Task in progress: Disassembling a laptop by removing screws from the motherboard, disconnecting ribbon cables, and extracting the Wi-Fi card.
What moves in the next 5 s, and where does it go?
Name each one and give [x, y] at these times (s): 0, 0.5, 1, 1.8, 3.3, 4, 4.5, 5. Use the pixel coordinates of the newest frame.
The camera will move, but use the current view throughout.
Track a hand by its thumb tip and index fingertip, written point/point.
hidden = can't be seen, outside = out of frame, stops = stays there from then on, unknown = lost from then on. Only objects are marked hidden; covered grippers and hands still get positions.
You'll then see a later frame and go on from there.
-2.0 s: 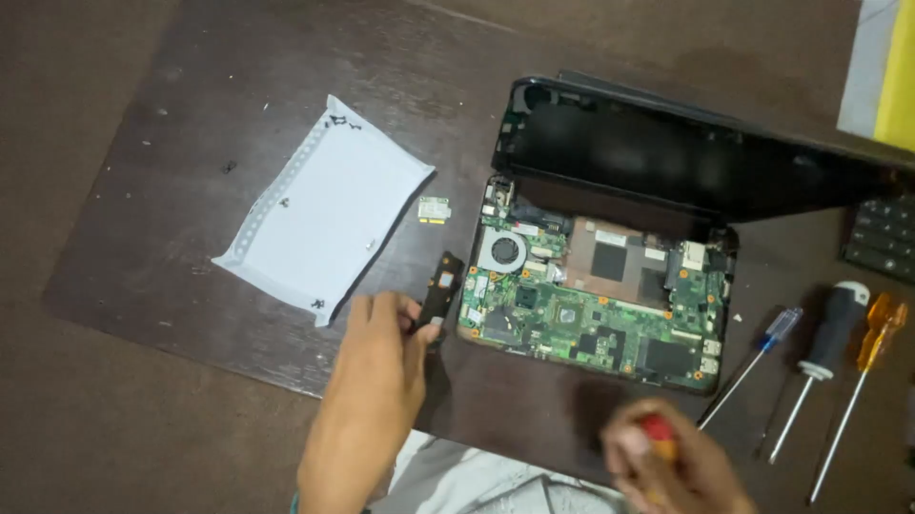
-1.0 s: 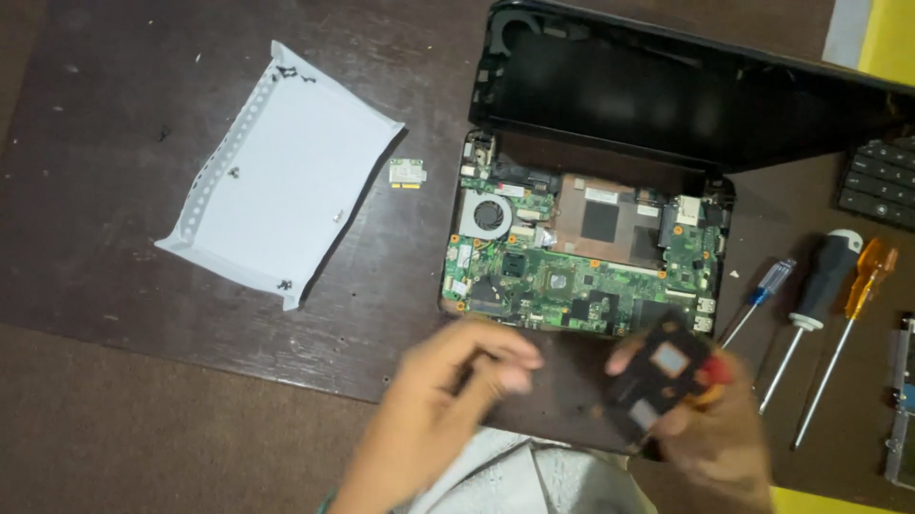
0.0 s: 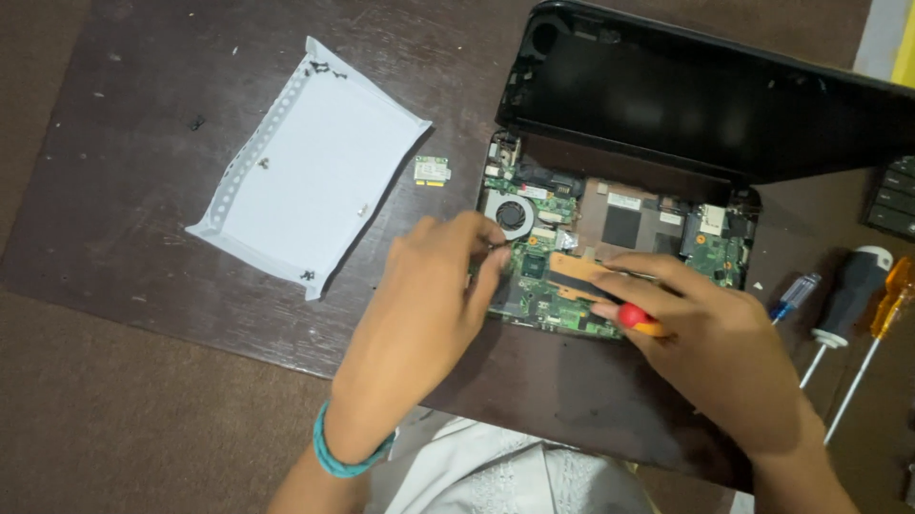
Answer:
copper and black heat sink plate: [589, 283] [580, 385] [587, 372] stops
yellow screwdriver with red cap: [643, 323] [633, 436] [634, 416] [649, 390] [561, 282] [550, 304] [578, 324] [663, 367]
small Wi-Fi card with white label: [432, 170] [432, 170] [430, 169] [528, 333] [505, 292] stops
left hand: [502, 256]/[502, 251] [265, 234]/[265, 211] [434, 181]/[414, 156] [528, 336]/[517, 310] [481, 276]/[489, 280] [488, 278]/[480, 292] [486, 290]/[486, 274] [371, 259]/[387, 230]
right hand: [608, 310]/[602, 281] [586, 415]/[589, 371] [608, 401]/[599, 358] [575, 383]/[581, 334] [512, 288]/[521, 298] [522, 323]/[505, 287] [545, 345]/[537, 275] [629, 381]/[630, 337]

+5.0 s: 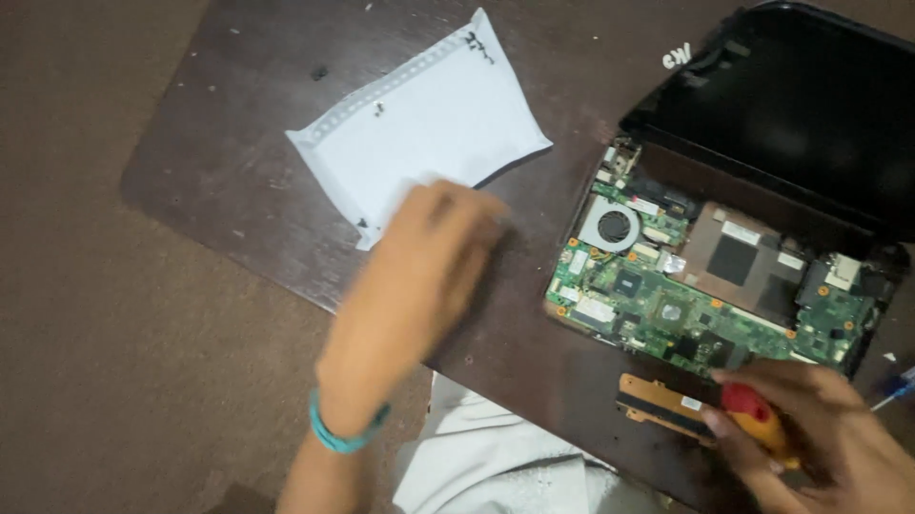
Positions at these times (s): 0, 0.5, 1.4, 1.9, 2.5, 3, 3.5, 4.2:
yellow screwdriver with red cap: [756, 420] [755, 419] [739, 413] [830, 447] [872, 513] outside outside outside
tiny screw: hidden hidden hidden [460, 171] [671, 405] [666, 409] [637, 414] [759, 443]
left hand: [480, 244]/[504, 218] [425, 191]/[449, 184] [408, 166]/[439, 170] [460, 179]/[460, 180] [645, 393]/[656, 393] [649, 402]/[658, 399] [651, 407]/[652, 400] [638, 433]/[642, 377]
right hand: [714, 425]/[721, 379] [715, 418]/[724, 378] [698, 415]/[708, 378] [862, 431]/[808, 391] outside outside/[839, 510] outside outside

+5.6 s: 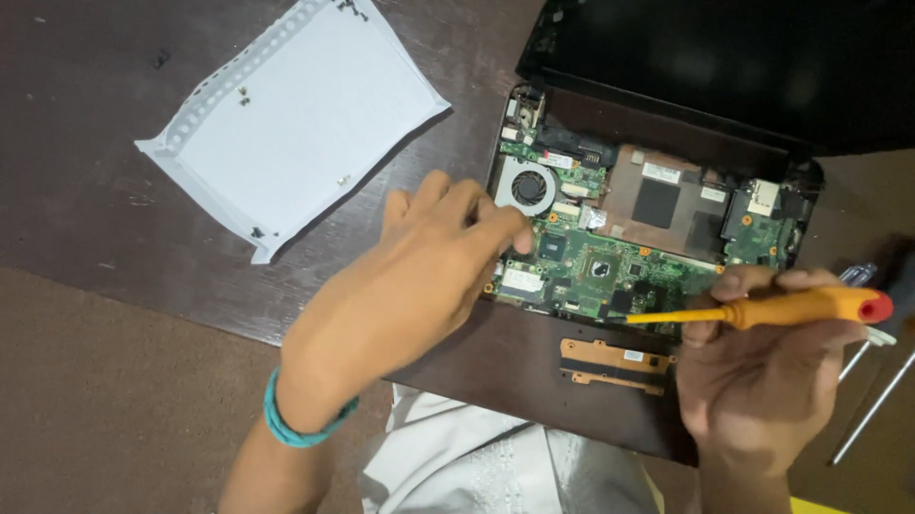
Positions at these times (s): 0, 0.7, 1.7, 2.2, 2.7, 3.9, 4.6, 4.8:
yellow screwdriver with red cap: [779, 308] [701, 268] [638, 270] [586, 280] [533, 254] [543, 272] stops
tiny screw: [605, 320] [540, 272] [501, 257] hidden hidden hidden hidden hidden
left hand: [455, 259]/[515, 252] [515, 279]/[513, 255] [465, 279]/[511, 267] [445, 280]/[512, 250] [508, 274]/[518, 244] [509, 276]/[527, 247] [458, 261]/[523, 247] [461, 261]/[523, 245]
right hand: [846, 322]/[788, 280] [750, 285]/[745, 234] [626, 286]/[649, 237] [539, 309]/[567, 301] [592, 308]/[585, 253] [586, 302]/[568, 279] [545, 312]/[560, 270] [534, 302]/[557, 259]

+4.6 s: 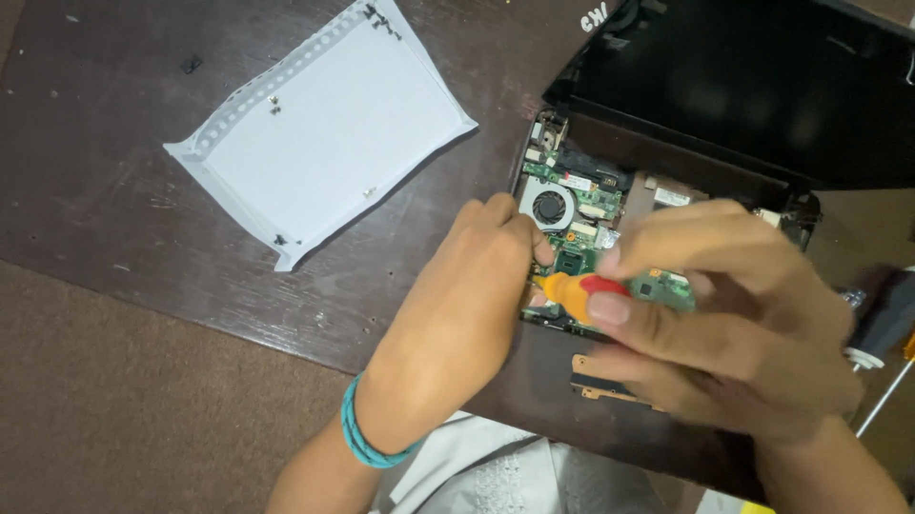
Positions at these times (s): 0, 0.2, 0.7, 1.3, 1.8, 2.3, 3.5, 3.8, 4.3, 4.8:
copper and black heat sink plate: [606, 383] [606, 383] [606, 383] [606, 383] [606, 383] [606, 383] [606, 383] [618, 379] [617, 380] [591, 268]
yellow screwdriver with red cap: [578, 296] [576, 290] [591, 282] [597, 288] [609, 316] [588, 316] [712, 413] [669, 428] [653, 418] [643, 293]
left hand: [480, 277]/[545, 265] [485, 277]/[546, 264] [525, 286]/[544, 263] [541, 290]/[548, 259] [503, 287]/[545, 260] [540, 282]/[542, 284] [547, 289]/[543, 270] stops
right hand: [583, 333]/[603, 294] [570, 322]/[601, 283] [586, 329]/[613, 288] [553, 337]/[616, 267] [512, 310]/[616, 280] [503, 325]/[588, 301] [700, 424]/[685, 355] [673, 425]/[654, 363] [642, 439]/[648, 367] [619, 295]/[628, 250]

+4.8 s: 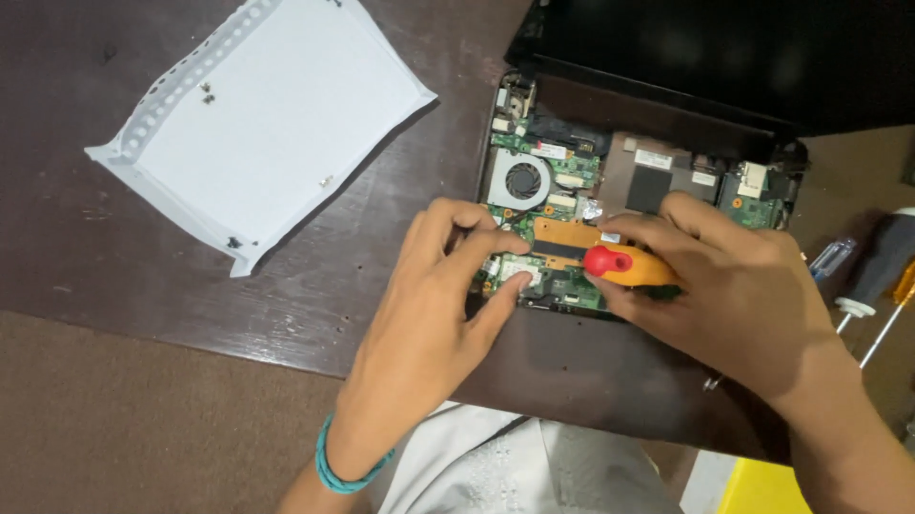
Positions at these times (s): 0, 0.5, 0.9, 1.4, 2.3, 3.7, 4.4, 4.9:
yellow screwdriver with red cap: [631, 266] [615, 267] [611, 273] [642, 275] [631, 297] [729, 252] [713, 252] [702, 251]
left hand: [525, 276]/[523, 249] [527, 276]/[524, 237] [529, 274]/[532, 229] [525, 273]/[531, 234] [524, 268]/[529, 238] [239, 216]/[280, 174] [296, 192]/[295, 201] [306, 189]/[294, 193]
right hand: [605, 270]/[612, 222] [599, 280]/[610, 220] [603, 279]/[609, 223] [623, 277]/[620, 232] [641, 279]/[617, 239] [747, 247]/[717, 225] [724, 244]/[687, 235] [709, 248]/[674, 238]

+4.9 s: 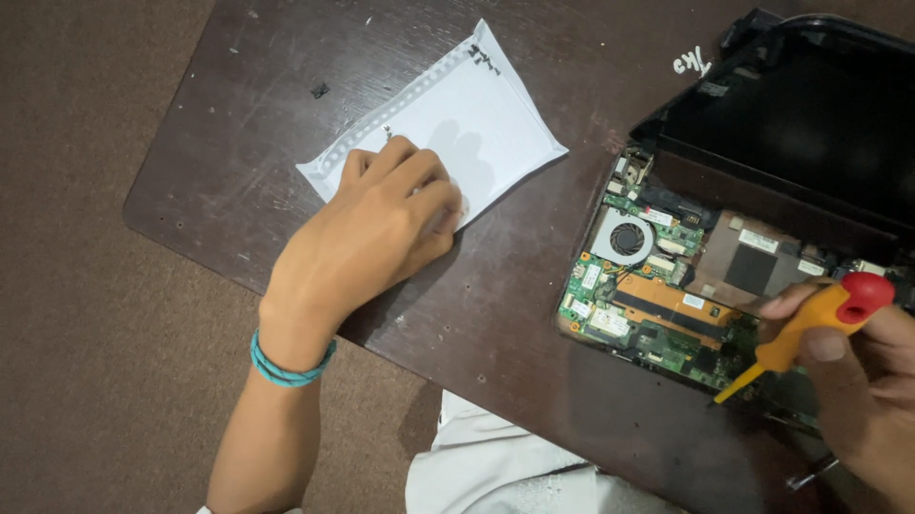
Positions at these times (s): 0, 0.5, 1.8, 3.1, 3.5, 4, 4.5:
yellow screwdriver with red cap: [805, 328] [799, 329] [796, 327] outside outside outside [818, 349]
tiny screw: hidden hidden [442, 190] [703, 464] [669, 443] [709, 377] [650, 316]
left hand: [446, 208]/[439, 210] [454, 208]/[438, 209] [442, 199]/[434, 193] [703, 474]/[669, 439] [709, 456]/[689, 441] [653, 363]/[646, 322] [656, 363]/[637, 304]
right hand: [814, 326]/[774, 312] [806, 328]/[765, 312] [819, 333]/[774, 312] outside outside outside [773, 364]/[782, 313]

